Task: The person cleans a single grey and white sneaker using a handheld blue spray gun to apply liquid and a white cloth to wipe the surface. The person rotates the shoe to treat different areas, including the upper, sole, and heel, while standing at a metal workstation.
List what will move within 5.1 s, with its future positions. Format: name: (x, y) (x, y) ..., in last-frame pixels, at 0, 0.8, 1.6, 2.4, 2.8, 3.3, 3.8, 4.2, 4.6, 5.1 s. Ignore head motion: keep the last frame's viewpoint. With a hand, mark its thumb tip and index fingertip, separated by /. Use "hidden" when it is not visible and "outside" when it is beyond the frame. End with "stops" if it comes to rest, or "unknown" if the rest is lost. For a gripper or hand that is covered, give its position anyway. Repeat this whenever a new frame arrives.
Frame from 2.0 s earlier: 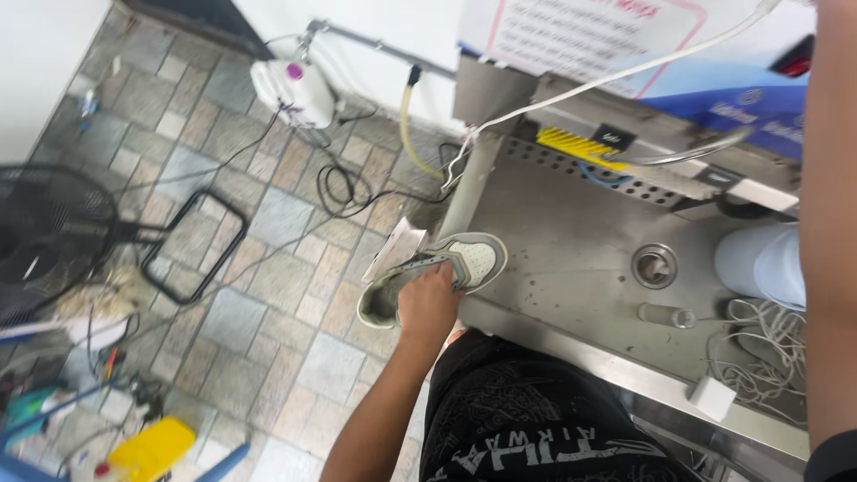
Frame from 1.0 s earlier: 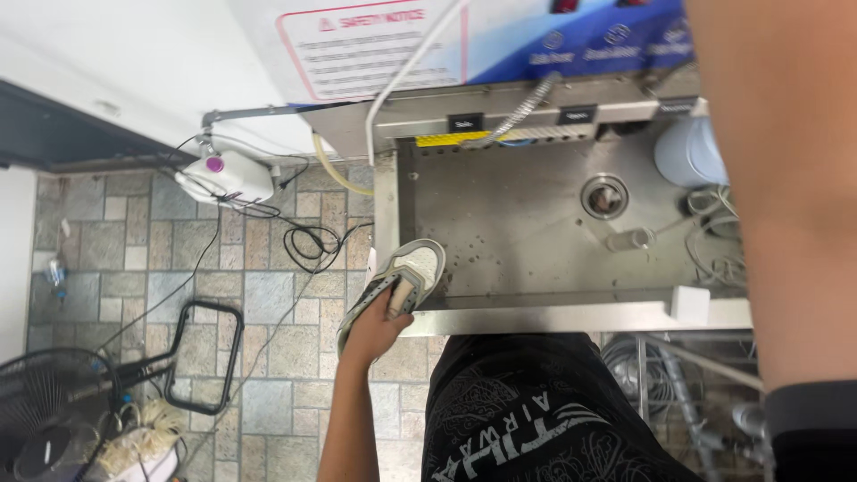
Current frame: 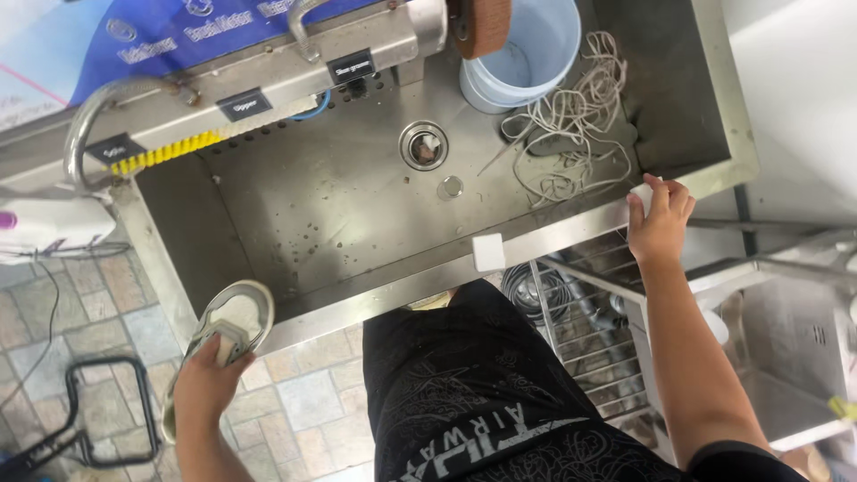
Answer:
white sponge block: (641, 198) (207, 307) (180, 296) (162, 288) (173, 297) (186, 292) (174, 319) (194, 316) (171, 328) (181, 334)
left hand: (252, 349)/(226, 331) (232, 327)/(214, 306) (232, 323)/(224, 304) (224, 320)/(222, 307) (215, 328)/(216, 308) (218, 326)/(219, 305) (228, 325)/(230, 305) (237, 325)/(239, 304) (246, 320)/(249, 303) (249, 318)/(256, 307)
right hand: (633, 197)/(648, 179) (219, 314)/(183, 295) (191, 318)/(173, 308) (169, 293)/(168, 281) (172, 302)/(174, 293) (182, 300)/(178, 291) (178, 330)/(165, 327) (195, 329)/(186, 325) (161, 333)/(162, 327) (166, 332)/(169, 327)

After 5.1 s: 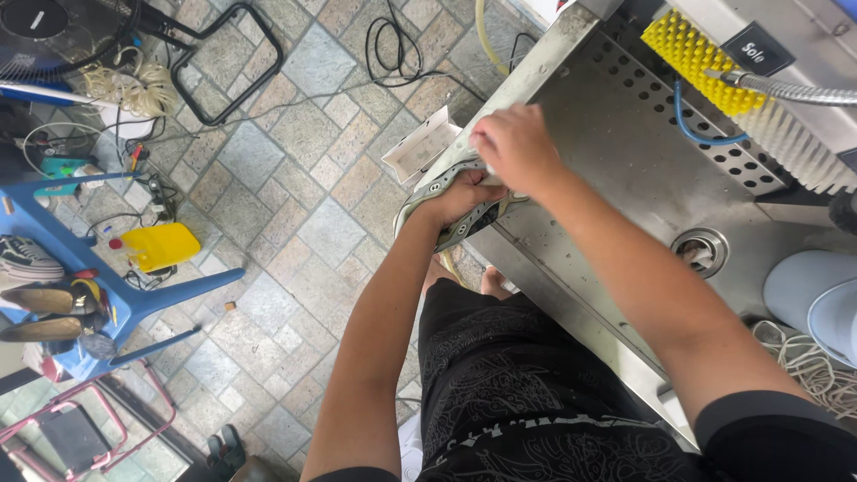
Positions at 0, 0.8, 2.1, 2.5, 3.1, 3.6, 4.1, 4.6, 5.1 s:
grey and white sneaker: (462, 190) (467, 187) (468, 166) (458, 178) (448, 175) (453, 180) (459, 173) (465, 170) (476, 164)
white sponge block: (483, 151) (497, 186) (537, 130) (511, 164) (496, 142) (506, 116) (506, 104) (513, 113) (547, 71)
left hand: (504, 194)/(506, 189) (496, 193)/(504, 178) (486, 196)/(474, 146) (473, 232)/(446, 226) (464, 237)/(462, 192) (440, 230)/(453, 187) (449, 220)/(453, 197) (470, 245)/(446, 194) (439, 238)/(434, 209)
right hand: (482, 139)/(485, 137) (501, 175)/(508, 167) (521, 152)/(529, 122) (502, 182)/(514, 155) (483, 167)/(487, 139) (494, 139)/(500, 111) (493, 120)/(499, 91) (502, 130)/(505, 105) (539, 85)/(550, 65)

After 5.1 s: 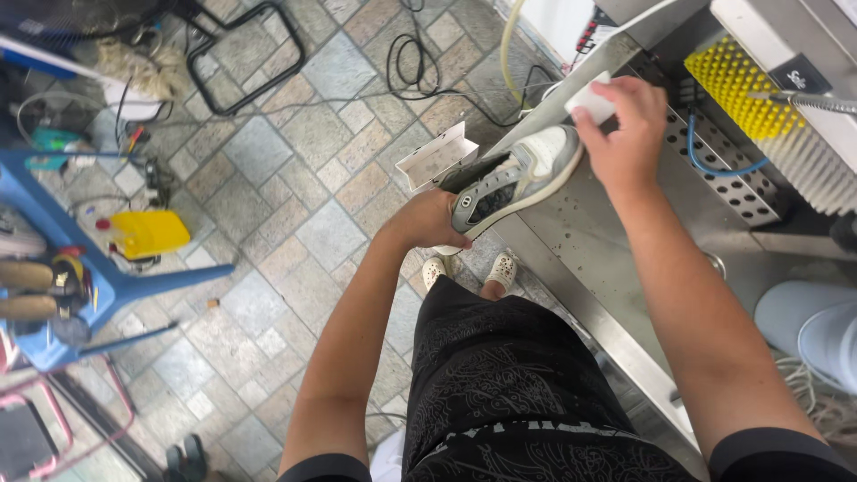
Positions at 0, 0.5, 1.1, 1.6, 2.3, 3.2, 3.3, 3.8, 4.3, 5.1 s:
grey and white sneaker: (509, 181) (508, 174) (507, 174) (519, 169) (501, 190) (478, 169) (480, 165) (491, 180) (491, 209) (497, 204)
white sponge block: (591, 100) (565, 144) (495, 202) (478, 211) (490, 210) (508, 183) (482, 209) (540, 146) (532, 152) (553, 153)
left hand: (466, 249)/(463, 220) (489, 212)/(487, 182) (482, 257)/(469, 184) (490, 252)/(487, 174) (471, 263)/(473, 194) (454, 252)/(467, 219) (451, 251)/(468, 227) (464, 248)/(454, 219) (463, 251)/(449, 194) (460, 254)/(449, 195)
right hand: (581, 113)/(594, 95) (548, 159)/(563, 138) (487, 228)/(485, 203) (500, 214)/(484, 205) (496, 228)/(493, 215) (498, 198)/(514, 176) (480, 220)/(494, 195) (529, 159)/(539, 136) (520, 153)/(536, 138) (534, 158)/(548, 145)

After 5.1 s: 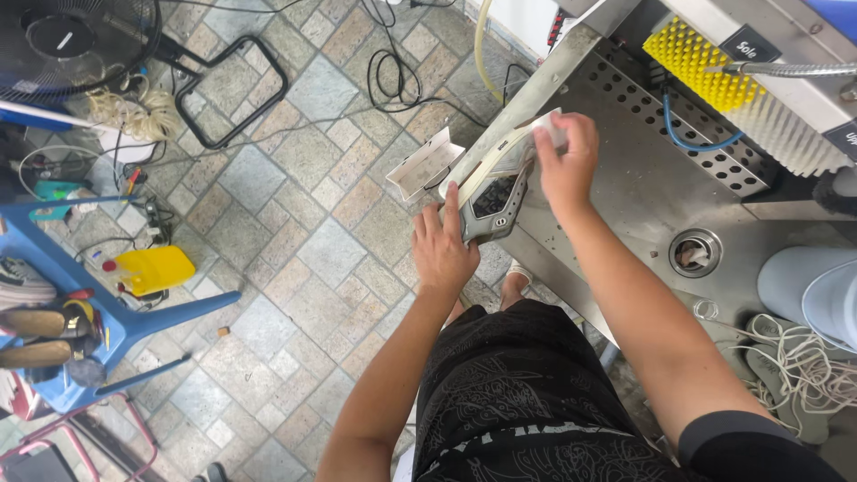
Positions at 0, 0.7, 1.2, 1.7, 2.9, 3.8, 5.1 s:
grey and white sneaker: (498, 187) (502, 167) (491, 176) (497, 183) (530, 165) (526, 156) (501, 202)
white sponge block: (549, 130) (476, 216) (529, 149) (523, 175) (565, 170) (556, 174) (510, 163)
left hand: (467, 242)/(450, 184) (466, 227)/(443, 170) (495, 234)/(434, 190) (508, 212)/(468, 161) (538, 212)/(532, 117) (538, 194)/(515, 112) (498, 238)/(466, 173)
right hand: (530, 137)/(543, 122) (477, 226)/(476, 208) (514, 159)/(526, 138) (499, 191)/(504, 168) (559, 196)/(552, 165) (549, 198)/(539, 179) (517, 163)/(514, 167)

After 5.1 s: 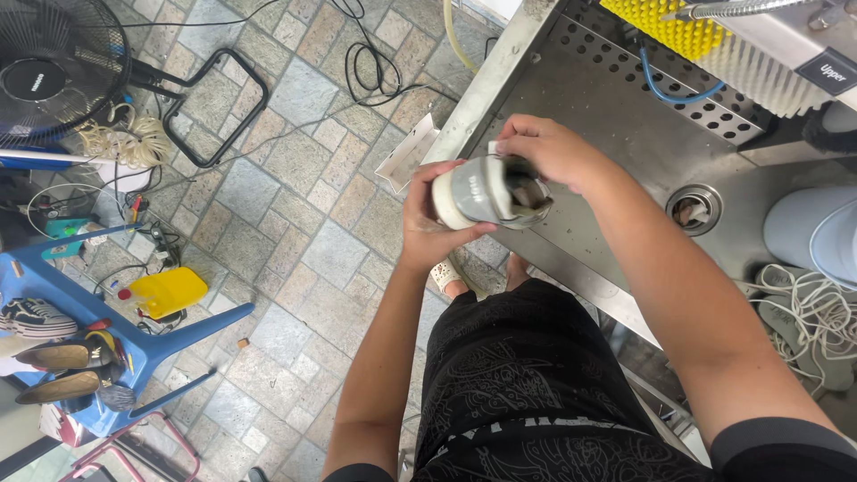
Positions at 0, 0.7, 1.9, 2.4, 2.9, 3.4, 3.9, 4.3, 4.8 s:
grey and white sneaker: (489, 191) (446, 183) (457, 165) (462, 176) (440, 166) (449, 167) (460, 165) (470, 163) (459, 164)
white sponge block: (497, 149) (467, 176) (489, 169) (458, 159) (458, 159) (453, 163) (432, 164) (436, 173) (543, 130)
left hand: (491, 227)/(450, 166) (414, 206)/(396, 213) (478, 189)/(428, 153) (486, 197)/(440, 157) (459, 189)/(417, 162) (446, 188)/(401, 167) (456, 192)/(407, 169) (460, 192)/(415, 179) (428, 198)/(387, 177)
right hand: (504, 148)/(502, 152) (463, 194)/(469, 169) (502, 191)/(489, 188) (477, 185)/(458, 177) (472, 187)/(456, 181) (463, 182)/(446, 173) (428, 184)/(429, 162) (433, 187)/(439, 167) (530, 134)/(539, 117)

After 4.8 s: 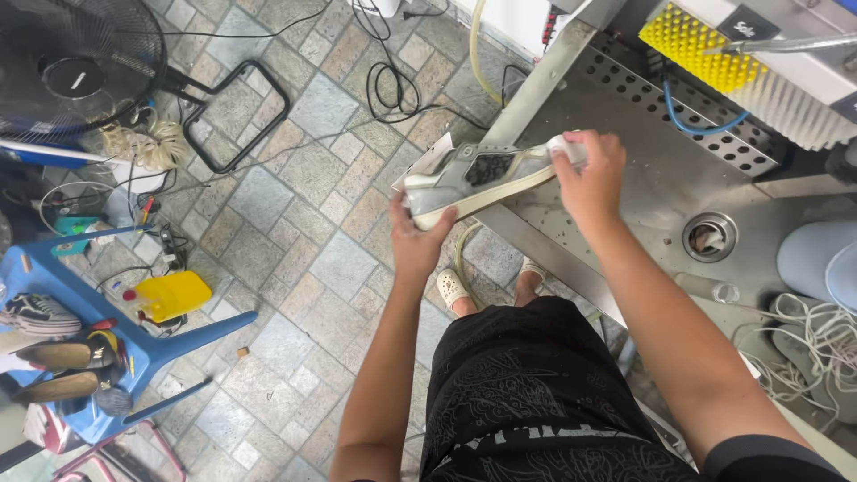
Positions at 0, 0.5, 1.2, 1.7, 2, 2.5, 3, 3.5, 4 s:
grey and white sneaker: (485, 178) (475, 186) (484, 184) (477, 182) (484, 184) (480, 175) (510, 163) stops
white sponge block: (568, 150) (491, 190) (504, 197) (532, 168) (551, 127) (530, 157) (497, 225) (518, 200) (496, 236)
left hand: (453, 209)/(412, 187) (458, 227)/(427, 216) (475, 236)/(471, 211) (474, 224)/(463, 209) (478, 226)/(461, 213) (468, 192)/(460, 189) (497, 174)/(481, 176) stops
right hand: (554, 154)/(564, 138) (480, 210)/(482, 187) (501, 216)/(495, 196) (525, 189)/(532, 160) (541, 150)/(547, 120) (507, 197)/(506, 173) (495, 242)/(489, 220) (503, 223)/(499, 201) (498, 243)/(495, 224)

